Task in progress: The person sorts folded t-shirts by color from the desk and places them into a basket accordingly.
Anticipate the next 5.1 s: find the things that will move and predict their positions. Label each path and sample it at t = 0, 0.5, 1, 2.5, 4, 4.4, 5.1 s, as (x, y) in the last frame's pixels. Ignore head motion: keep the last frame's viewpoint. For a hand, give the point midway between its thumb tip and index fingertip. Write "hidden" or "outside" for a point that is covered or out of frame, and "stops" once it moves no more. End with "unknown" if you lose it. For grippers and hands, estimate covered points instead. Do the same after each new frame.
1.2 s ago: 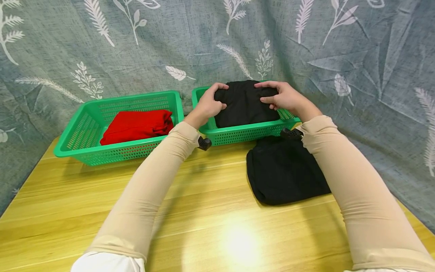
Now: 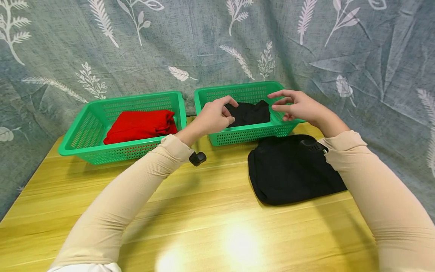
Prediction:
larger folded black t-shirt: (295, 170) (295, 170) (295, 170) (276, 180) (240, 187) (237, 188) (228, 189)
left hand: (241, 114) (255, 146) (267, 177) (250, 193) (199, 181) (205, 180) (208, 178)
right hand: (273, 102) (293, 117) (320, 142) (301, 168) (283, 168) (269, 169) (255, 172)

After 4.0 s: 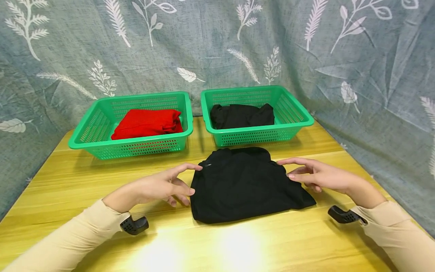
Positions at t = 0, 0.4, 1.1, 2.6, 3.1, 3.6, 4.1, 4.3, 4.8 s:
larger folded black t-shirt: (245, 186) (242, 187) (233, 188) (235, 167) (241, 145) (250, 127) (255, 114) (259, 110) (262, 103)
left hand: (204, 180) (210, 178) (213, 176) (212, 155) (218, 134) (227, 116) (233, 105) (235, 103) (239, 98)
right hand: (287, 170) (273, 170) (259, 173) (267, 150) (275, 130) (281, 111) (283, 100) (285, 97) (286, 88)

